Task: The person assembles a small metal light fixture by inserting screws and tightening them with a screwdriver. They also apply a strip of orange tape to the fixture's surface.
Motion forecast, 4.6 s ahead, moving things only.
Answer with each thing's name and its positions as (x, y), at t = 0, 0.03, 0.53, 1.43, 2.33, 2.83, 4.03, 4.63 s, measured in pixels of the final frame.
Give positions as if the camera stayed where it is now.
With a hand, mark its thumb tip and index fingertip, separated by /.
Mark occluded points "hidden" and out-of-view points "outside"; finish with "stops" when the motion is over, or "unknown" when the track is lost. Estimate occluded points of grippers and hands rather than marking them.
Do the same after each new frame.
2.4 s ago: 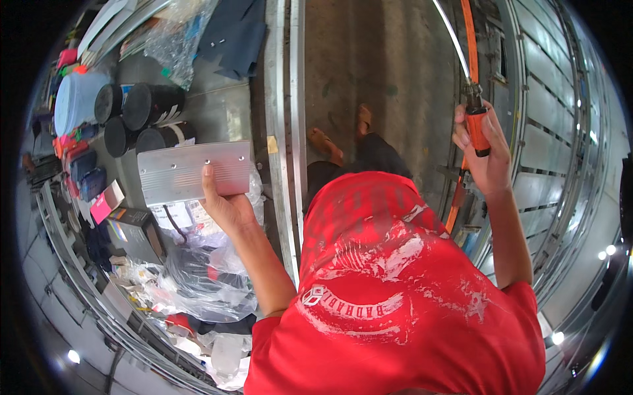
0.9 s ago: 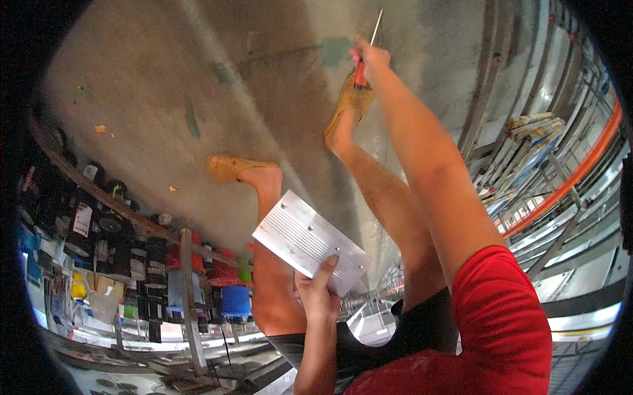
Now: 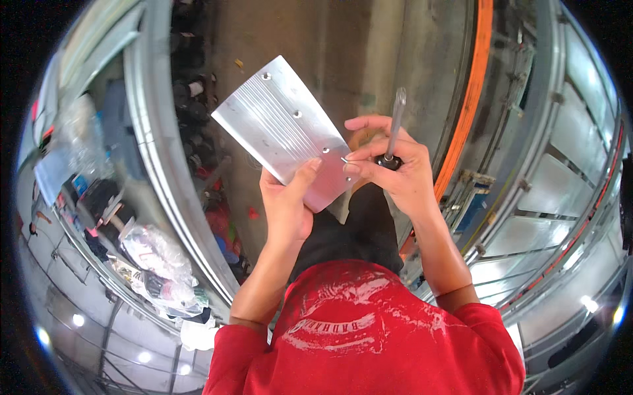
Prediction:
ribbed aluminum fixture: (287, 131) (285, 133) (135, 172) (89, 189) (103, 202) (118, 212) stops
orange-handled screwdriver: (390, 158) (389, 159) (208, 176) (92, 178) (106, 198) (122, 209) (98, 196) (104, 212)
small silver screw: (345, 160) (343, 161) (171, 186) (93, 185) (106, 201) (121, 216) stops
left hand: (316, 163)/(305, 146) (319, 167)/(305, 147) (173, 206)/(161, 174) (94, 196)/(95, 183) (108, 210)/(110, 197) (121, 221)/(125, 206) (118, 220)/(123, 205) (114, 221)/(120, 209)
right hand: (352, 169)/(351, 154) (352, 172)/(351, 157) (185, 200)/(177, 181) (99, 180)/(86, 184) (112, 197)/(99, 201) (128, 209)/(114, 216) (101, 199)/(102, 195) (114, 223)/(97, 207)

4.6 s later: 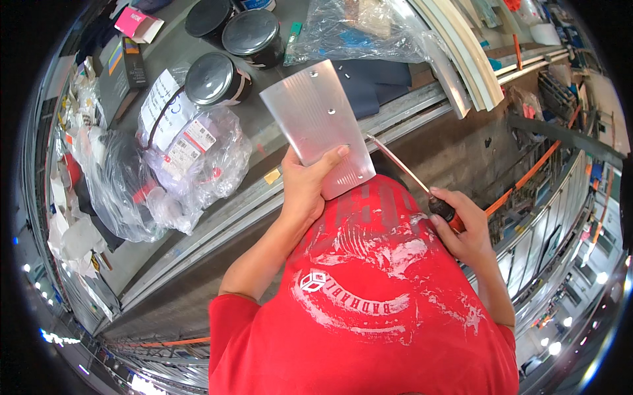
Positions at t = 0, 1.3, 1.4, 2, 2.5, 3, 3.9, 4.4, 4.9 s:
ribbed aluminum fixture: (318, 128) (312, 120) (311, 117) (304, 119) (281, 117) (384, 126) (393, 206) (402, 198) (454, 186)
orange-handled screwdriver: (435, 200) (430, 209) (433, 208) (425, 208) (487, 186) (421, 264) (426, 156) (425, 156) (489, 193)
small silver screw: (348, 147) (349, 143) (348, 141) (343, 138) hidden hidden hidden hidden (478, 185)
left hand: (344, 149)/(329, 133) (339, 150)/(324, 136) (340, 147)/(324, 134) (333, 144)/(315, 130) (301, 128)/(282, 114) (388, 152)/(380, 131) (400, 213)/(395, 212) (412, 207)/(406, 206) (455, 205)/(451, 194)
right hand: (436, 217)/(434, 188) (443, 239)/(433, 203) (448, 237)/(435, 203) (437, 233)/(438, 193) (485, 200)/(485, 174) (423, 256)/(416, 263) (425, 147)/(424, 150) (424, 147)/(422, 148) (477, 186)/(479, 183)

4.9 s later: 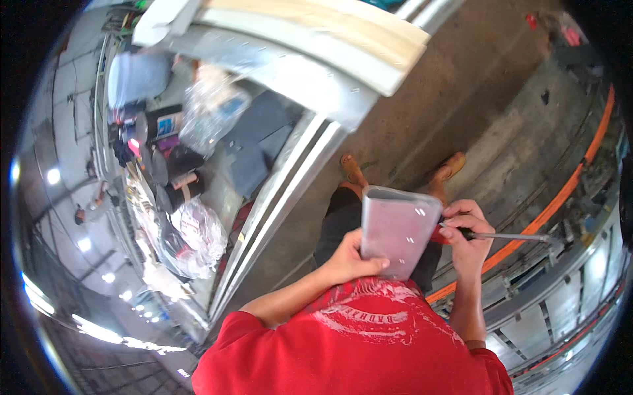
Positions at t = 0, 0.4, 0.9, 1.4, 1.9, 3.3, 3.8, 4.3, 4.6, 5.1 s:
ribbed aluminum fixture: (398, 230) (235, 217) (198, 222) (209, 213) (214, 214) (219, 209) (215, 214) stops
orange-handled screwdriver: (469, 234) (289, 219) (221, 235) (222, 230) (227, 227) (230, 221) (229, 225) (228, 230) stops
small silver screw: (441, 224) (264, 220) (209, 233) (213, 229) (219, 225) (220, 219) (220, 224) stops
left hand: (387, 262)/(393, 242) (244, 228)/(242, 212) (210, 239)/(208, 224) (216, 231)/(217, 215) (222, 230)/(223, 214) (225, 225)/(228, 207) (220, 229)/(224, 212) (218, 232)/(220, 214) stops
right hand: (440, 225)/(444, 219) (269, 226)/(272, 218) (216, 236)/(208, 231) (219, 230)/(211, 226) (226, 227)/(218, 223) (227, 222)/(220, 218) (225, 227)/(219, 221) (225, 226)/(214, 224) (226, 230)/(215, 224) (227, 233)/(220, 227)

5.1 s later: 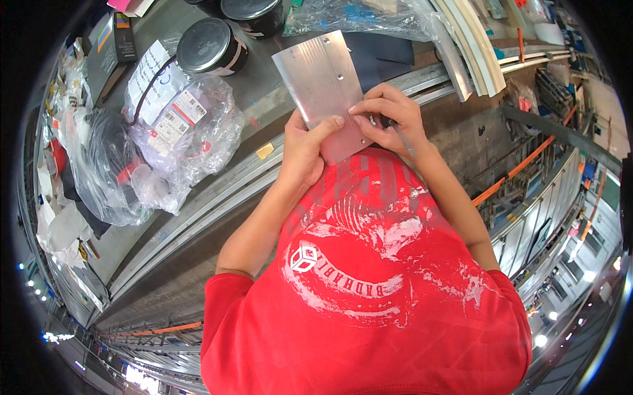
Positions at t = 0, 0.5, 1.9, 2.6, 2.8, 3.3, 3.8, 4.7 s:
ribbed aluminum fixture: (324, 96) (291, 75) (240, 72) (221, 95) (223, 87) (227, 79) (237, 77) (265, 113)
orange-handled screwdriver: (390, 121) (416, 114) (412, 141) (398, 147) (397, 148) (401, 147) (407, 150) (318, 50)
small silver screw: (350, 113) (320, 82) (289, 66) (280, 70) (284, 66) (287, 61) (295, 67) hidden
left hand: (339, 118)/(331, 101) (317, 90)/(300, 76) (279, 75)/(247, 62) (269, 80)/(224, 66) (270, 76)/(234, 62) (274, 71)/(243, 57) (280, 75)/(259, 63) (250, 104)/(250, 104)
right hand: (355, 123)/(361, 110) (408, 119)/(411, 101) (430, 152)/(422, 122) (410, 147)/(406, 148) (399, 155)/(400, 153) (404, 150)/(396, 160) (407, 138)/(398, 155) (369, 48)/(371, 41)

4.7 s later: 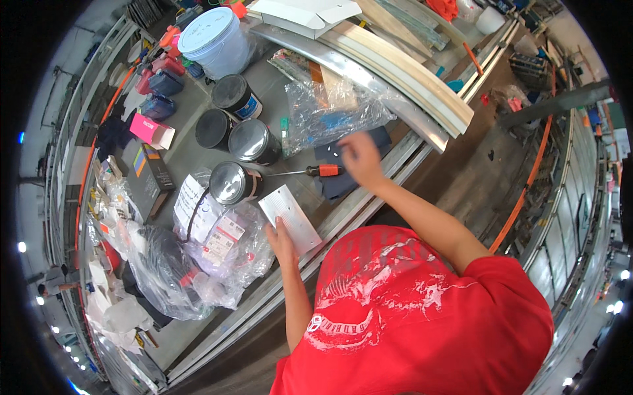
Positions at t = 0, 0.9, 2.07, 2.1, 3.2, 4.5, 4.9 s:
clear crumpled plastic bag: (331, 112) (322, 115) (322, 133) stops
left hand: (277, 217)/(278, 216) (299, 162)/(286, 157) (305, 159)/(299, 154) (303, 159)/(298, 155) (301, 157)/(289, 152) (303, 154)/(297, 155) (304, 148)/(297, 150)
right hand: (350, 148)/(349, 143) (344, 132)/(332, 129) (328, 145)/(321, 136) (328, 145)/(321, 136) (322, 143)/(321, 137) (321, 144)/(320, 138) (320, 136)/(323, 136)

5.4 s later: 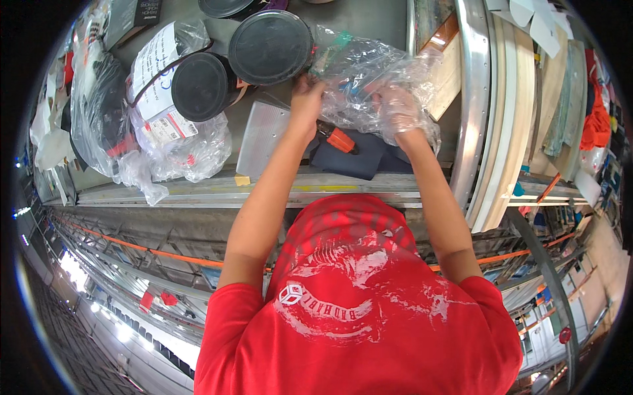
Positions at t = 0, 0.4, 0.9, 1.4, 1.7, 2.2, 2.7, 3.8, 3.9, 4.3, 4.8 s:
clear crumpled plastic bag: (374, 87) (376, 85) (372, 83) (388, 87) (395, 94) (381, 32) outside hidden outside outside hidden
white cardboard box with hinged lid: (529, 18) (529, 18) (529, 18) (529, 18) (529, 18) (529, 18) (529, 18) hidden hidden (542, 1) hidden
left hand: (325, 84)/(323, 76) (325, 85)/(323, 74) (330, 103)/(314, 84) (351, 72)/(349, 65) (392, 134)/(412, 93) outside unknown
right hand: (371, 96)/(370, 93) (367, 89)/(375, 84) (367, 87)/(375, 80) (410, 147)/(411, 139) (462, 143)/(455, 151) (452, 139)/(446, 113) (448, 21)/outside unknown

